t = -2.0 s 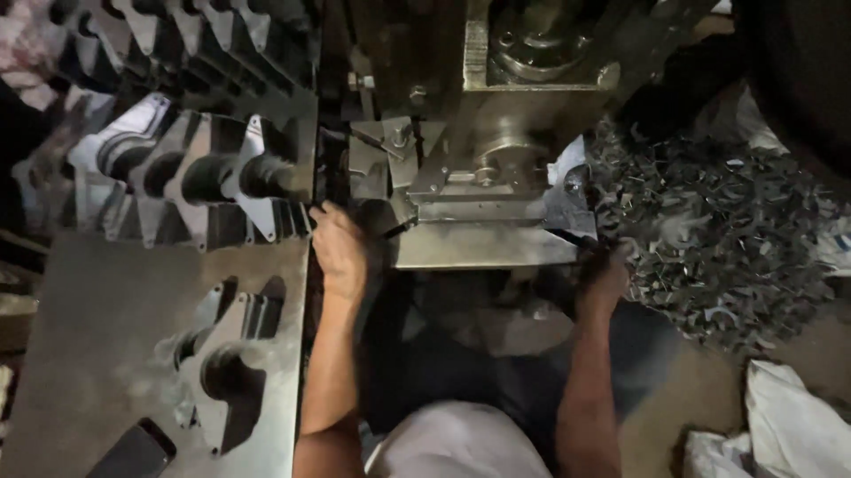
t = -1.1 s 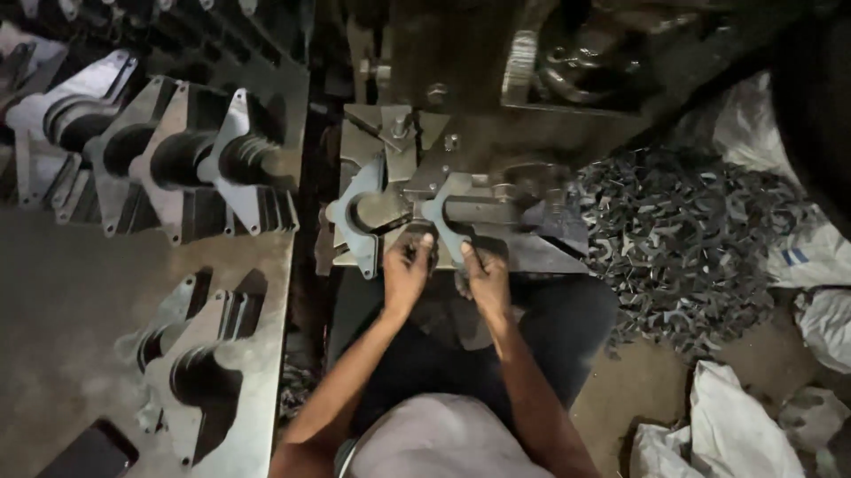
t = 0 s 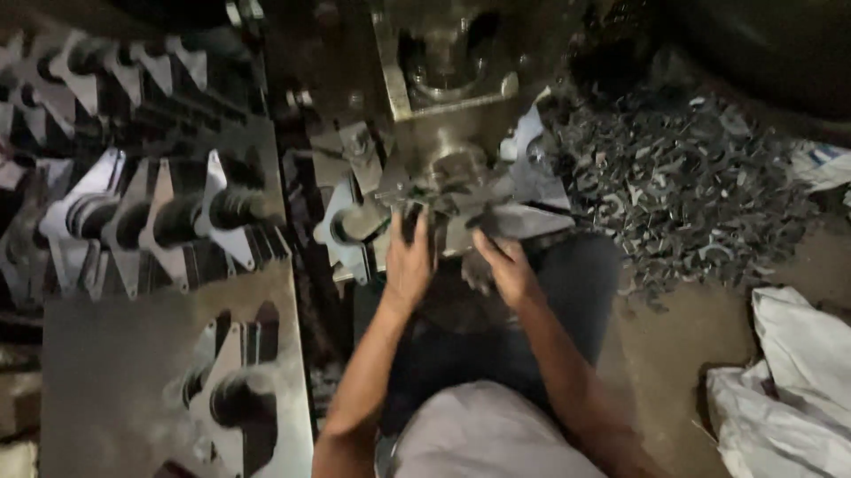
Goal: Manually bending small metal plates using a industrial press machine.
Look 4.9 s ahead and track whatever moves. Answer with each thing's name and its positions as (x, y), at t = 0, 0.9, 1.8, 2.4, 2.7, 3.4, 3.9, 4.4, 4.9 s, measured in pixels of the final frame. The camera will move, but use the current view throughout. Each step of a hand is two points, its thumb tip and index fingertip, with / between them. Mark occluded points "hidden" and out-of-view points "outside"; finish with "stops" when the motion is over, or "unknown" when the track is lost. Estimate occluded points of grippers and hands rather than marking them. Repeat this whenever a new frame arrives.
gray winged metal plate: (445, 212) (468, 200) (488, 189) (440, 194) (441, 187) (442, 187) hidden hidden hidden
gray winged metal plate: (331, 232) (331, 232) (331, 232) (331, 232) (331, 232) (340, 212) (409, 244) (406, 209) (429, 215)
left hand: (432, 243)/(425, 216) (444, 241)/(444, 237) (452, 226)/(465, 200) (418, 230)/(401, 210) (411, 222)/(406, 214) (322, 226)/(313, 221) (398, 233)/(381, 231) (398, 217)/(406, 234) (419, 243)/(407, 237)
right hand: (479, 231)/(463, 250) (462, 235)/(457, 221) (479, 215)/(497, 188) (473, 220)/(474, 204) (479, 208)/(472, 194) (479, 203)/(488, 184) (496, 251)/(489, 260) (435, 225)/(430, 236) (456, 203)/(438, 224)

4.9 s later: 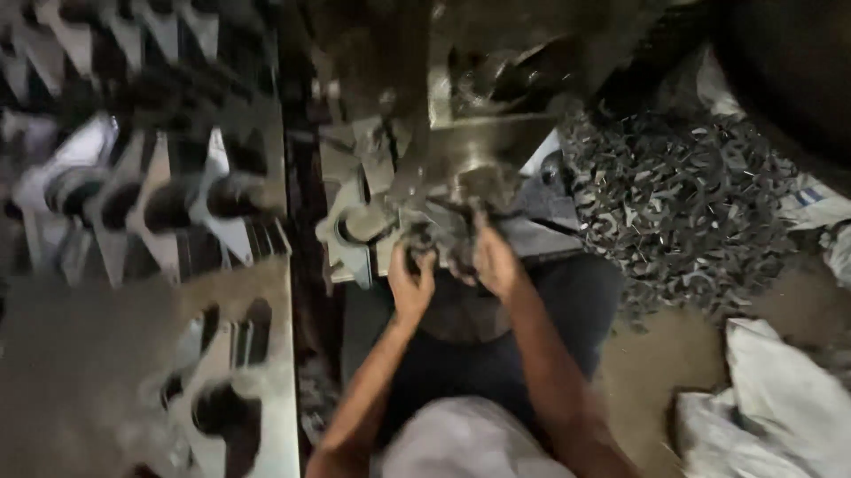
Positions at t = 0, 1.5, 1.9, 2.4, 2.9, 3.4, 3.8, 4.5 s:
gray winged metal plate: (445, 223) (475, 235) (500, 226) (467, 204) (470, 202) (466, 201) (466, 206) (634, 188)
left hand: (430, 249)/(419, 241) (445, 256)/(445, 242) (456, 269)/(457, 257) (450, 229)/(433, 208) (427, 235)/(431, 227) (431, 231)/(432, 229) (430, 233)/(434, 231) (313, 220)/(309, 230)
right hand: (476, 216)/(453, 234) (465, 257)/(459, 249) (504, 250)/(525, 220) (487, 245)/(498, 229) (496, 229)/(498, 217) (493, 225)/(495, 211) (491, 229)/(496, 221) (593, 223)/(591, 232)

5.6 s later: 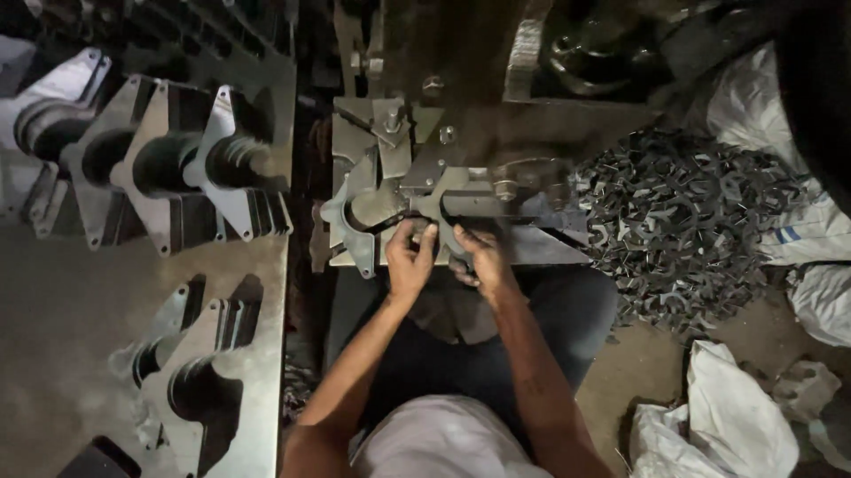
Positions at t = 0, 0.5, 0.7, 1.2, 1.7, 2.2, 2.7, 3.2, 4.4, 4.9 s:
gray winged metal plate: (435, 208) (450, 207) (478, 218) (472, 230) (515, 215) (532, 229) (524, 216) (497, 209) (477, 185) hidden
left hand: (434, 226)/(431, 231) (436, 240)/(433, 231) (452, 231)/(447, 203) (439, 218)/(435, 215) (460, 242)/(459, 238) (470, 251)/(476, 244) (486, 219)/(492, 199) (441, 235)/(439, 227) (486, 239)/(462, 214) unknown
right hand: (458, 226)/(452, 242) (483, 222)/(481, 245) (496, 233)/(475, 242) (495, 257)/(483, 254) (489, 247)/(487, 233) (501, 235)/(523, 207) (496, 243)/(526, 227) (507, 239)/(508, 223) (489, 227)/(490, 202) (527, 227)/(524, 223)

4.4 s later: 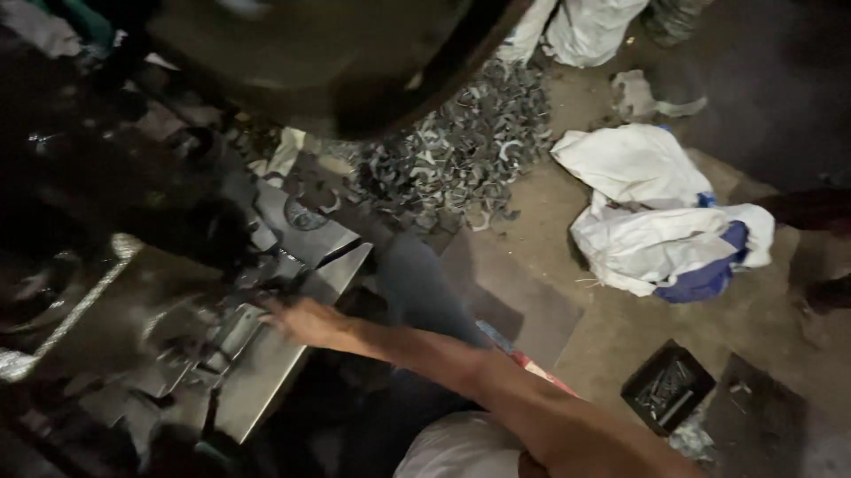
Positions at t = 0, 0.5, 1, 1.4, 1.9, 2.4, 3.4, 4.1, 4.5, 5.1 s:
gray winged metal plate: hidden hidden hidden (234, 394) (223, 393) (218, 388) (246, 359) (266, 326) (257, 314) (271, 306)
right hand: (289, 319)/(263, 311) (302, 289)/(309, 282) (295, 348)/(298, 347) (259, 391)/(257, 405) (263, 375)/(268, 382) (255, 373)/(265, 387) (270, 325)/(261, 322) (296, 348)/(274, 339) (275, 351)/(257, 349) (302, 333)/(294, 310)

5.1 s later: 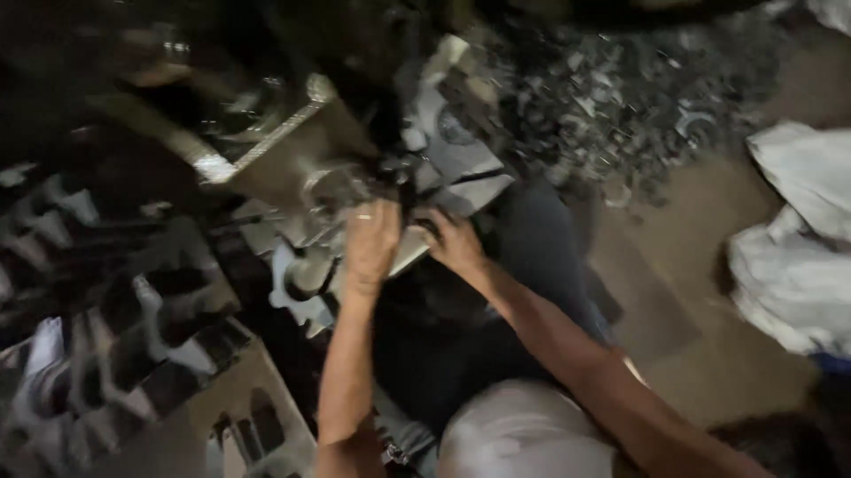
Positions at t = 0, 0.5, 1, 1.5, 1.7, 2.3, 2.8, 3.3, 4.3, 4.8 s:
gray winged metal plate: (406, 197) (361, 214) (371, 210) (361, 212) (373, 213) hidden hidden hidden hidden hidden
gray winged metal plate: (287, 295) (287, 295) (287, 295) (287, 295) (282, 280) (290, 282) (346, 274) (341, 245) (376, 220) (373, 243)
left hand: (387, 220)/(388, 200) (354, 261)/(339, 255) (348, 250)/(347, 248) (343, 254)/(325, 248) (296, 281)/(269, 272) (273, 296)/(274, 302) (331, 274)/(324, 281) (341, 259)/(351, 266) (356, 238)/(346, 223) (361, 255)/(358, 253)
right hand: (422, 232)/(423, 208) (415, 233)/(405, 215) (409, 207)/(398, 197) (397, 212)/(402, 194) (401, 212)/(405, 199) (421, 223)/(419, 213) (396, 276)/(397, 299) (376, 250)/(379, 263) (405, 207)/(413, 226) (401, 252)/(392, 258)

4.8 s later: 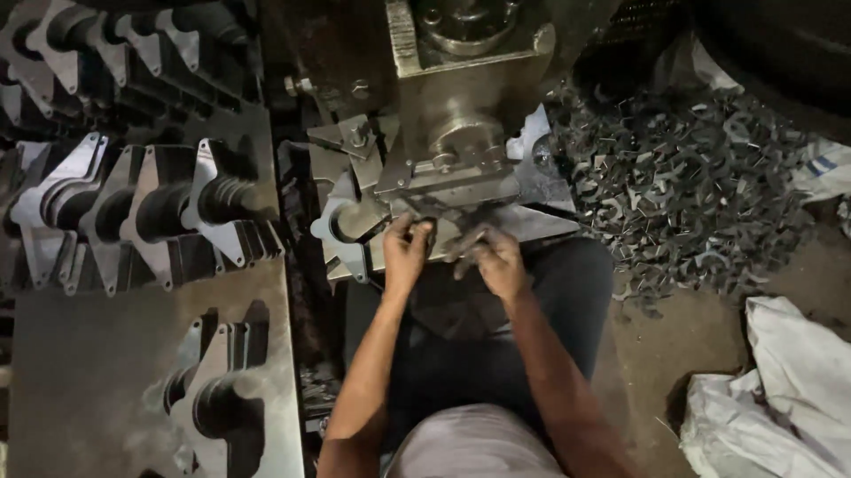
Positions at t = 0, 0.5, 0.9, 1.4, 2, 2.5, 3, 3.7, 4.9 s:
gray winged metal plate: (449, 220) (473, 216) (480, 202) (485, 203) (451, 190) (448, 185) (447, 182) hidden hidden
gray winged metal plate: (327, 227) (327, 227) (327, 227) (327, 227) (327, 227) (327, 227) (327, 227) (347, 214) (423, 217)
left hand: (428, 226)/(424, 223) (432, 239)/(434, 232) (431, 239)/(433, 233) (442, 249)/(445, 232) (438, 239)/(401, 207) (416, 220)/(417, 216) (416, 210)/(414, 207) (349, 211)/(334, 210) (411, 233)/(407, 230)
right hand: (478, 242)/(465, 243) (473, 242)/(460, 231) (469, 238)/(465, 231) (481, 222)/(504, 190) (484, 224)/(486, 205) (490, 206)/(484, 191) (481, 206)/(482, 194) (581, 181)/(571, 182) (463, 214)/(446, 233)

